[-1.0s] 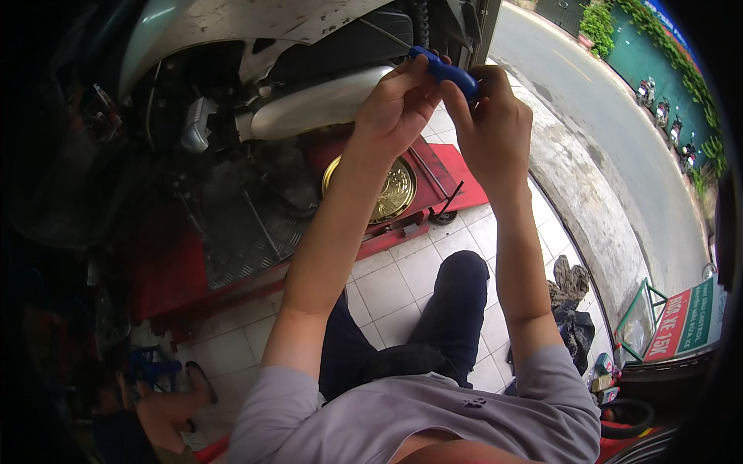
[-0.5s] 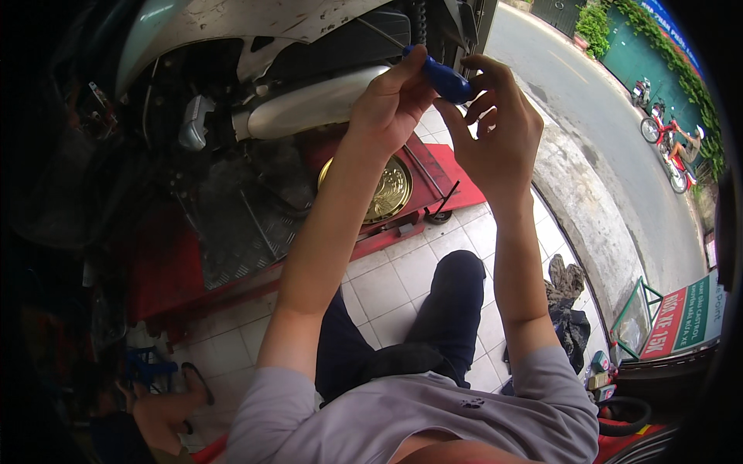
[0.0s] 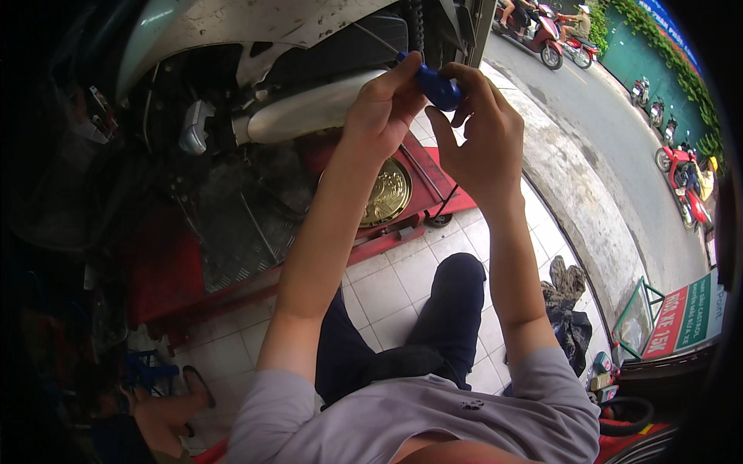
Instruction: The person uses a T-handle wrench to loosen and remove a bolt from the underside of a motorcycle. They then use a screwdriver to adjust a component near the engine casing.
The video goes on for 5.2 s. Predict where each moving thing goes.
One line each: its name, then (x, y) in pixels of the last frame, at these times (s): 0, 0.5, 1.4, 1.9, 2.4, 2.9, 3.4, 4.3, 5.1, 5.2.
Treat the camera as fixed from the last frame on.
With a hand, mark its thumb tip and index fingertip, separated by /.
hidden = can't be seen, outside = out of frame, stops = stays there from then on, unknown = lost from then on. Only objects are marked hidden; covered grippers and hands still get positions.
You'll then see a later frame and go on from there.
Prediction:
blue-handled screwdriver: (421, 74) (430, 73) (427, 69) (422, 61) (421, 74) (421, 96) (416, 92) (421, 66) (413, 100) (411, 100)
left hand: (403, 59)/(418, 68) (416, 58)/(429, 64) (407, 56)/(420, 57) (407, 47)/(417, 53) (406, 59)/(406, 61) (363, 55)/(346, 26) stops
right hand: (434, 97)/(458, 78) (440, 94)/(464, 78) (436, 87)/(457, 76) (438, 96)/(458, 95) (432, 100)/(438, 71) (426, 125)/(436, 97) (424, 124)/(429, 89) (434, 94)/(443, 76) (420, 130)/(431, 105) (418, 130)/(425, 102)

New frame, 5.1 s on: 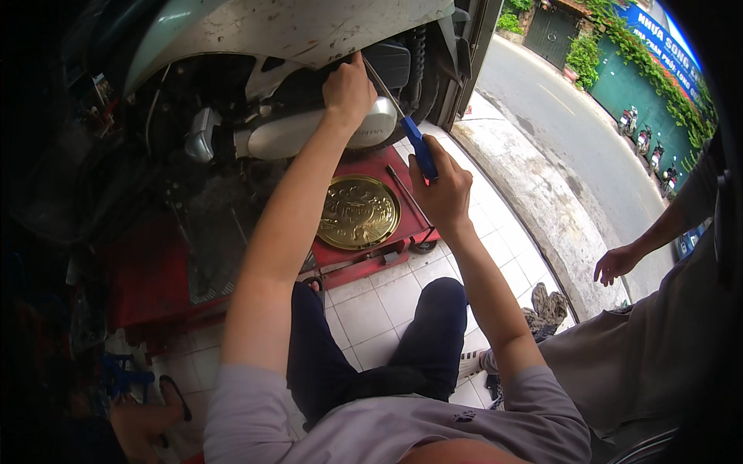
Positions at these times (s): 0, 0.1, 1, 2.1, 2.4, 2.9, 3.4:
blue-handled screwdriver: (411, 130) (409, 130) (424, 94) (430, 97) stops
left hand: (366, 80)/(354, 53) (366, 80)/(353, 52) (377, 91)/(360, 67) (410, 85)/(426, 87) (415, 90)/(423, 93) (405, 86)/(419, 88) (410, 83)/(424, 84)
right hand: (416, 159)/(427, 136) (413, 159)/(422, 133) (433, 113)/(441, 96) (436, 125)/(462, 105) (443, 117)/(461, 107) (437, 120)/(460, 113) (429, 119)/(455, 116)

